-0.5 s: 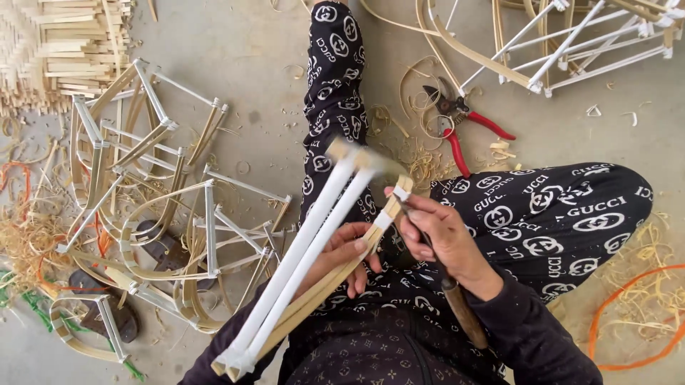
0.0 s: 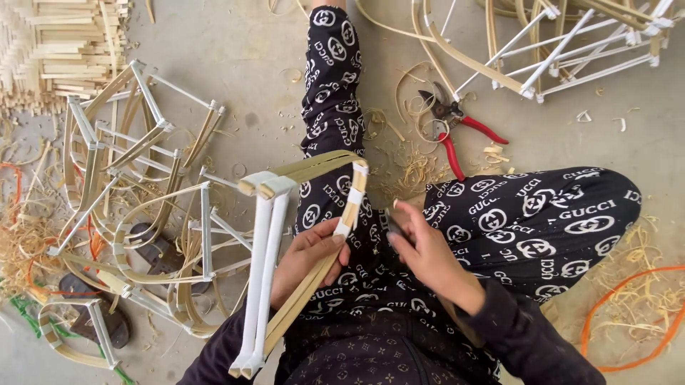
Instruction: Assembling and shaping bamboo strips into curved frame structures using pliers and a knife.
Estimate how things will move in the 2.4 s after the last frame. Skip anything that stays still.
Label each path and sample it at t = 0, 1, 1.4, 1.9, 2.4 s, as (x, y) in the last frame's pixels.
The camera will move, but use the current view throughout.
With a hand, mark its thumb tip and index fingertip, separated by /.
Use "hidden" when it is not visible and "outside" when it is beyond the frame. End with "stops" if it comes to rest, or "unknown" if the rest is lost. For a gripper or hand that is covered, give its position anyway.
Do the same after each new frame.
curved bamboo frame with white struts: (287, 251) (287, 138) (286, 111) (245, 99) (264, 103)
wooden-handled knife: (433, 280) (417, 238) stops
orange plastic string: (615, 291) (615, 291) (615, 291) (615, 291) outside
left hand: (340, 237)/(356, 222) (291, 212)/(307, 197) (293, 196)/(307, 182) (303, 196)/(309, 184) (321, 195)/(326, 185)
right hand: (392, 237)/(396, 203) (543, 277)/(553, 261) (623, 260)/(629, 250) outside outside

